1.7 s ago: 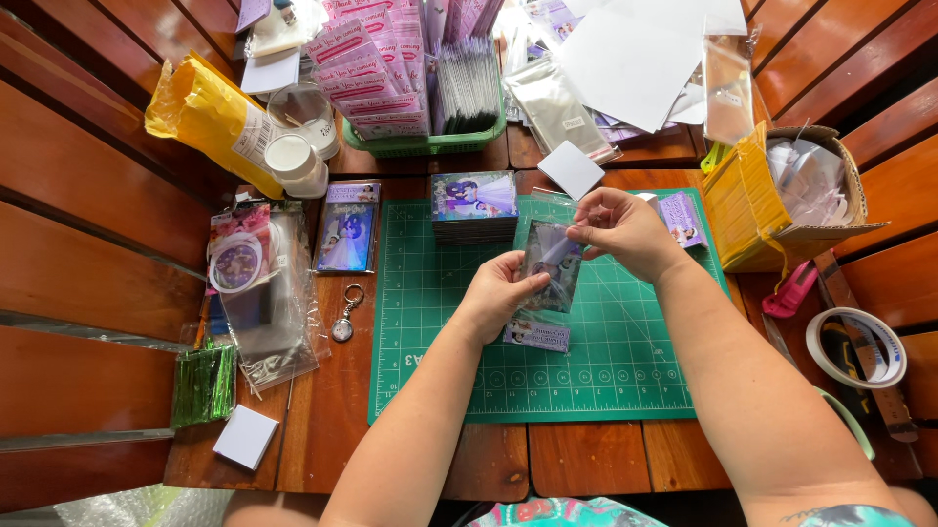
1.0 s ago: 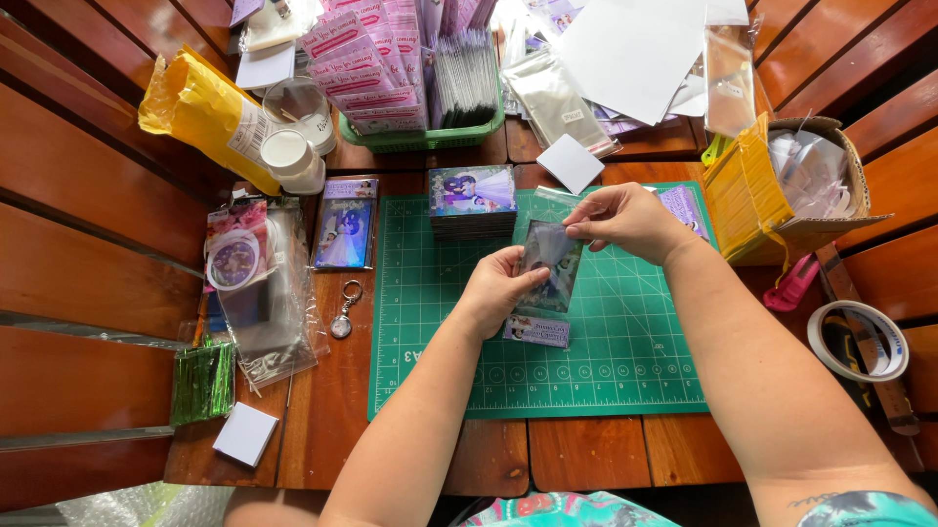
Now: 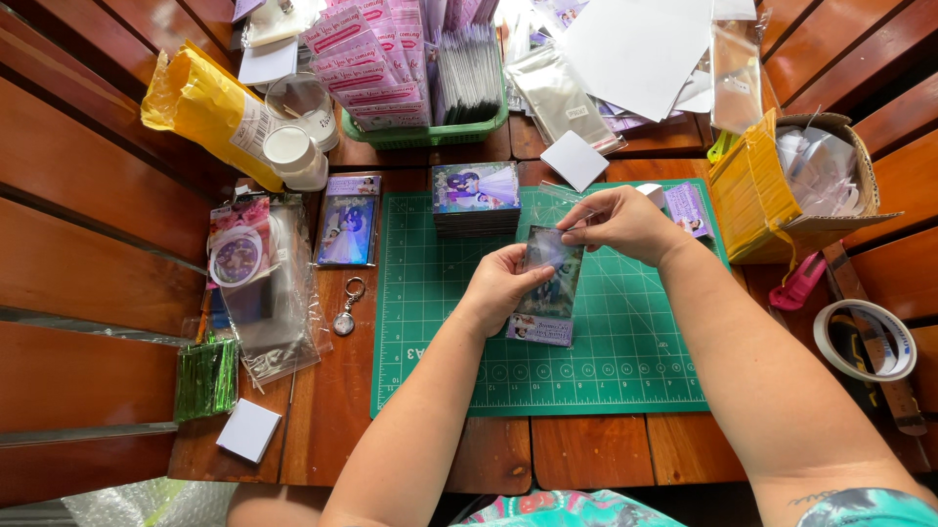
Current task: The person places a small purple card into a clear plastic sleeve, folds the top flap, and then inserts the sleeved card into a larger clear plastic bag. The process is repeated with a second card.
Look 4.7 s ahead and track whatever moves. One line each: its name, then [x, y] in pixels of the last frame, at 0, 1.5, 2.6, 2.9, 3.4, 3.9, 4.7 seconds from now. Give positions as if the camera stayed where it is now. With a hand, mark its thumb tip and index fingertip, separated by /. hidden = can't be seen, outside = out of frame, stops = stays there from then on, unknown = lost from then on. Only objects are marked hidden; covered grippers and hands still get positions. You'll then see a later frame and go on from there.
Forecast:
photo card in clear sleeve with purple header: [550, 277] [552, 276] [580, 262] [584, 254] [582, 252] [581, 302] [577, 301]
left hand: [562, 270]/[559, 254] [561, 271]/[558, 256] [557, 313]/[556, 296] [553, 290]/[557, 288] [561, 302]/[560, 291] [512, 273]/[537, 268] [554, 285]/[554, 267]
right hand: [560, 243]/[561, 228] [562, 232]/[555, 210] [602, 226]/[594, 196] [613, 213]/[607, 186] [602, 214]/[595, 189] [613, 321]/[606, 313] [630, 357]/[627, 347]

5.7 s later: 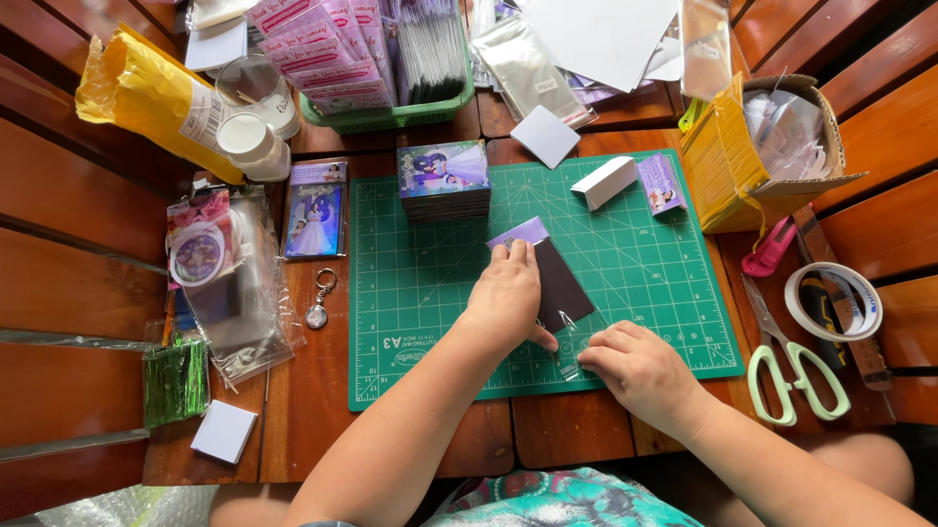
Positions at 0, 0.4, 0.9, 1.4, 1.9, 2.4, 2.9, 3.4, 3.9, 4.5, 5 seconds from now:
left hand: [555, 356]/[525, 253] [556, 355]/[525, 257] [554, 352]/[523, 255] [556, 356]/[523, 256] [555, 358]/[526, 248] [554, 355]/[524, 241] [554, 354]/[523, 251] [556, 353]/[524, 247] [555, 353]/[524, 246] [555, 355]/[525, 247] [583, 292]/[536, 298]
right hand: [585, 361]/[582, 357] [588, 367]/[579, 348] [588, 361]/[589, 358] [594, 366]/[595, 367] [842, 159]/[831, 158] [832, 140]/[804, 125] [664, 282]/[656, 264] [591, 320]/[591, 297] [619, 322]/[592, 323] [598, 325]/[597, 325] [586, 304]/[589, 298]

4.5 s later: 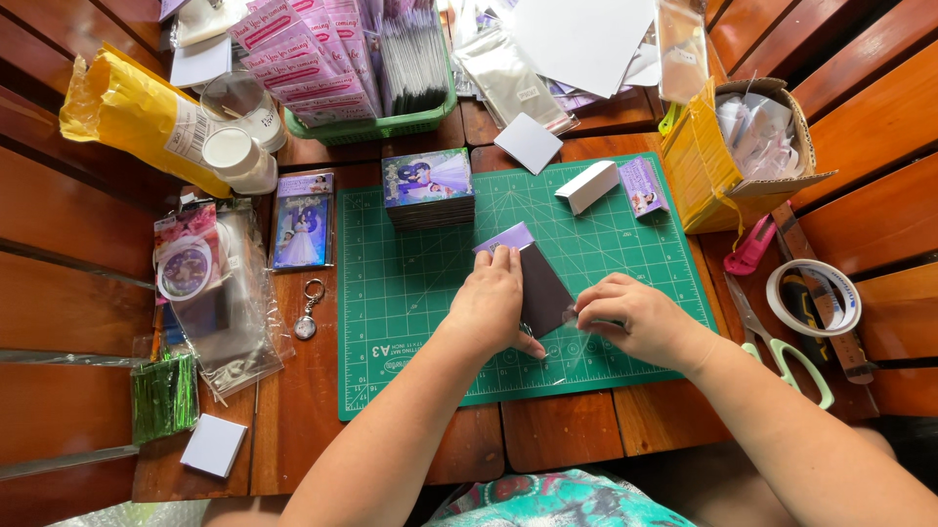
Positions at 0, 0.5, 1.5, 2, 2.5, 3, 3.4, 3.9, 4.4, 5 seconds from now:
photo card in clear sleeve with purple header: [535, 285] [533, 274] [532, 274] [529, 271] [529, 269] [527, 273] [528, 267] [523, 279] stops
left hand: [542, 360]/[509, 253] [565, 297]/[521, 304] [540, 310]/[522, 300] [538, 308]/[519, 295] [538, 311]/[516, 292] [527, 300]/[509, 300] [529, 307]/[536, 292] [556, 426]/[537, 329] [548, 432]/[536, 335] [566, 390]/[548, 316]
right hand: [583, 329]/[583, 329] [571, 308]/[574, 302] [577, 305]/[579, 300] [549, 334]/[541, 313] [549, 328]/[542, 304] [545, 332]/[538, 297] [547, 340]/[540, 299] [561, 352]/[554, 294] [548, 344]/[530, 299] [572, 303]/[556, 271]

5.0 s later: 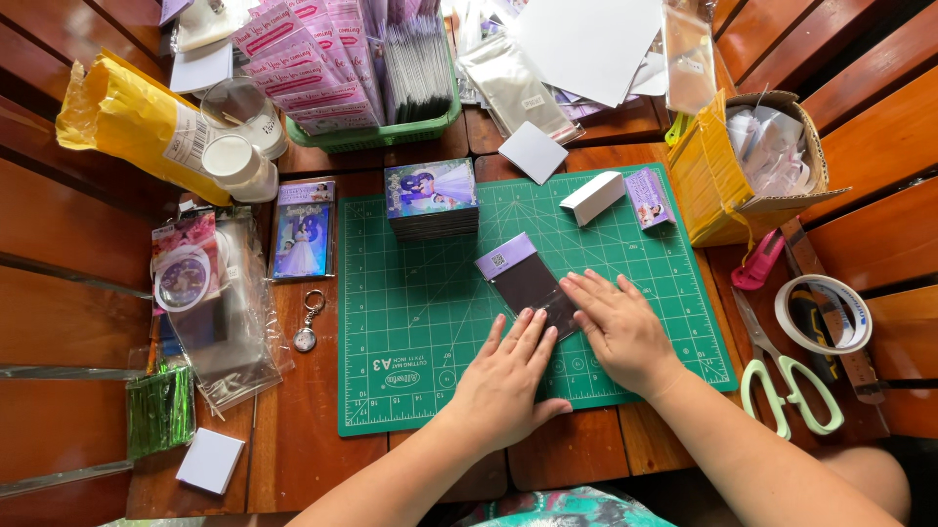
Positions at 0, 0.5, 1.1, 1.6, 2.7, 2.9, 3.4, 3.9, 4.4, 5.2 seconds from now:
photo card in clear sleeve with purple header: [528, 287] [525, 287] [524, 285] [527, 285] [524, 284] [524, 286] [525, 287] [522, 281] [518, 280] [490, 378]
left hand: [571, 405]/[553, 328] [569, 407]/[553, 331] [567, 408]/[554, 332] [567, 410]/[553, 332] [568, 411]/[551, 326] [563, 416]/[552, 336] [573, 422]/[547, 320] [605, 395]/[591, 311] [600, 413]/[601, 335] [487, 364]/[503, 279]
right hand: [577, 316]/[561, 283] [559, 300]/[558, 298] [561, 292]/[562, 295] [566, 305]/[566, 307] [554, 374]/[543, 321] [560, 374]/[554, 314] [565, 357]/[563, 292] [617, 320]/[598, 289] [516, 282]/[499, 231] [512, 330]/[512, 330]

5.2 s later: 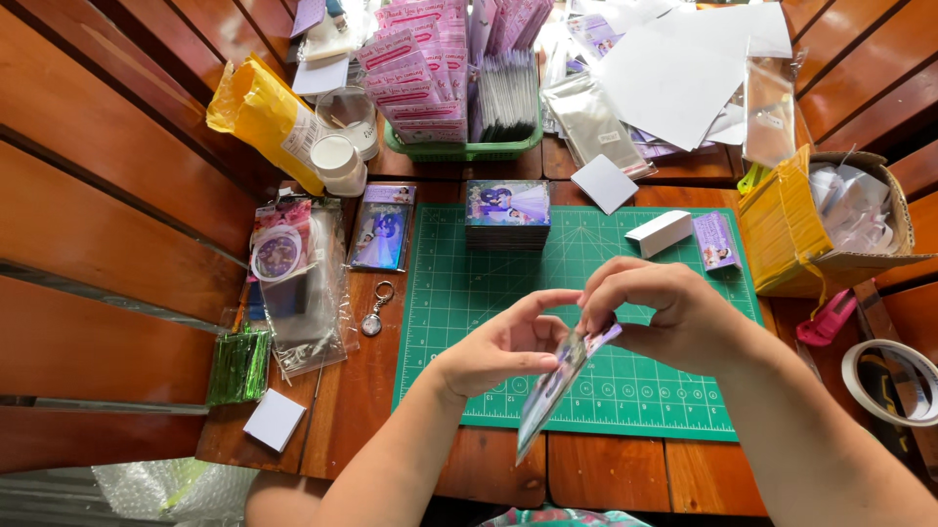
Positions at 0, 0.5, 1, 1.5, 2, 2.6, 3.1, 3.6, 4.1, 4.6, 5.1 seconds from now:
photo card in clear sleeve with purple header: [560, 378] [380, 233] [385, 221] [388, 225] [384, 205] [380, 225] stops
empty clear plastic sleeve: hidden hidden hidden hidden hidden hidden [292, 273] [260, 242] [451, 264] [548, 308] [564, 311]
left hand: [557, 364]/[578, 291] [366, 231]/[362, 204] [362, 210]/[363, 191] [370, 217]/[368, 205] [390, 231]/[399, 226] [282, 250]/[249, 254] [239, 230]/[237, 235] [209, 216]/[203, 221] [428, 250]/[409, 202] [528, 311]/[497, 253] [512, 311]/[503, 275]
right hand: [588, 336]/[590, 334] [617, 362]/[615, 340] [610, 357]/[610, 346] [609, 357]/[609, 348] [608, 356]/[609, 348] [608, 357]/[608, 348] [608, 356]/[608, 348] [607, 359]/[608, 349] [566, 364]/[573, 250] [589, 318]/[595, 275] [622, 315]/[639, 270]

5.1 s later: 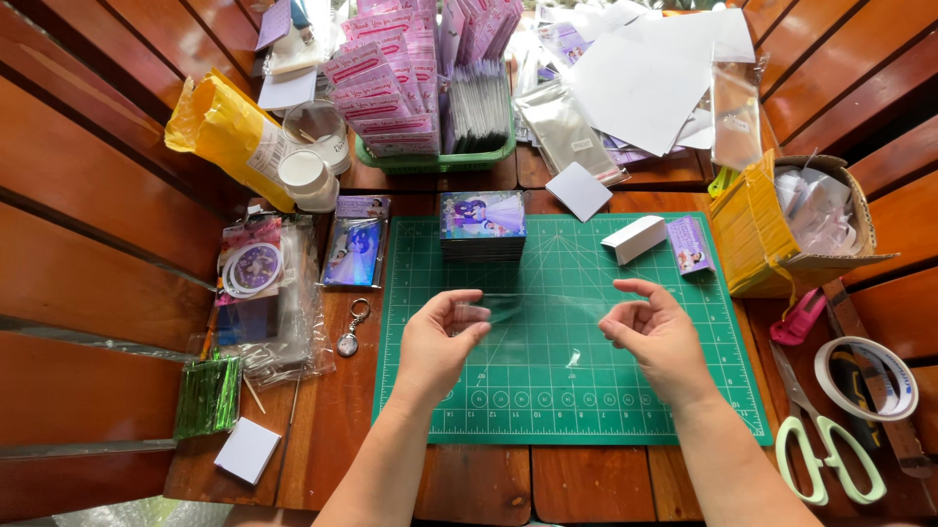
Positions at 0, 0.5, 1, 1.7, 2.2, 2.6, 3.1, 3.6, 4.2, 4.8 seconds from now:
empty clear plastic sleeve: [542, 325] [489, 311] [507, 315] [511, 317] [501, 318] stops
small purple folded header card: [689, 244] [689, 244] [689, 244] [689, 244] [689, 244] [679, 249] [685, 257] [686, 245] [577, 330] [580, 329]
left hand: [490, 328]/[480, 291] [566, 338]/[565, 312] [574, 338]/[585, 307] [575, 334]/[581, 303] [575, 334]/[581, 302] [574, 336]/[580, 302] [574, 336]/[580, 303] [575, 337]/[581, 304] [565, 310]/[561, 317] [565, 308]/[556, 312]
right hand: [600, 327]/[615, 281] [580, 307]/[594, 270] [601, 333]/[601, 314] [601, 337]/[603, 319] [665, 285]/[658, 236] [688, 238]/[683, 225] [700, 288]/[687, 236] [705, 275]/[684, 229] [579, 380]/[561, 294] [556, 301]/[558, 295]

